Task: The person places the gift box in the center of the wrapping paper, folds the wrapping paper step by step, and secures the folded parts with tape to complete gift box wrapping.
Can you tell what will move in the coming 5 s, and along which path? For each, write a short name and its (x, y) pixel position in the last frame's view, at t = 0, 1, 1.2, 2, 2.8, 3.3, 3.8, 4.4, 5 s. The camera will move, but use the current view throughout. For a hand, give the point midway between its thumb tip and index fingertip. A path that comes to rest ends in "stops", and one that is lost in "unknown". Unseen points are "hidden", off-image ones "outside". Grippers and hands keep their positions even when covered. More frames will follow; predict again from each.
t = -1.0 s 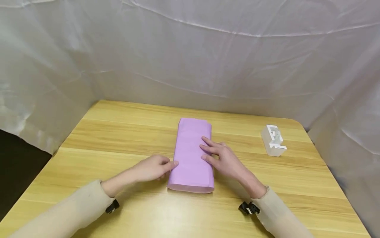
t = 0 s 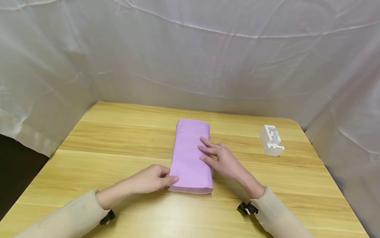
left hand: (174, 182) (186, 157) (187, 157) (186, 158) (186, 158) (185, 160) stops
right hand: (201, 152) (202, 151) (209, 155) (211, 179) (209, 168) (199, 161) stops

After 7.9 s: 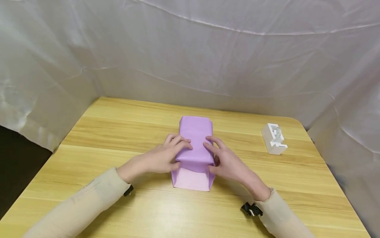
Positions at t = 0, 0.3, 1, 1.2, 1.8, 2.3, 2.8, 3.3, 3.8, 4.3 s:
left hand: (187, 156) (186, 155) (172, 177) (172, 178) (173, 182) (172, 184) (173, 173) (174, 173) (174, 172) (175, 176)

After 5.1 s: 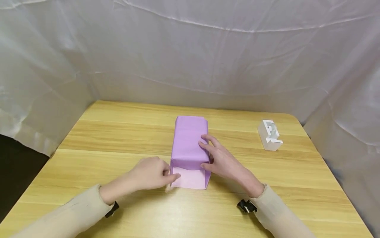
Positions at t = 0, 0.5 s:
left hand: (173, 180) (189, 158)

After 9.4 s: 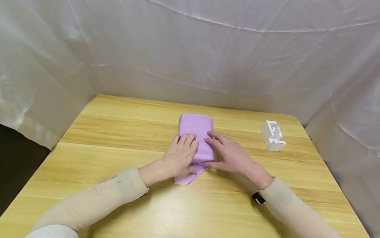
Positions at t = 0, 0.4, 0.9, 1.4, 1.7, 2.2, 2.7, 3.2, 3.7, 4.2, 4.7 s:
left hand: (198, 159) (197, 156) (196, 156) (197, 157) (197, 157) (196, 156) (196, 157) (196, 157) (196, 157) (196, 157) (187, 158)
right hand: (207, 151) (207, 153) (214, 162) (196, 196) (195, 197) (200, 189) (203, 187) (198, 192) (212, 155) (206, 153) (206, 154)

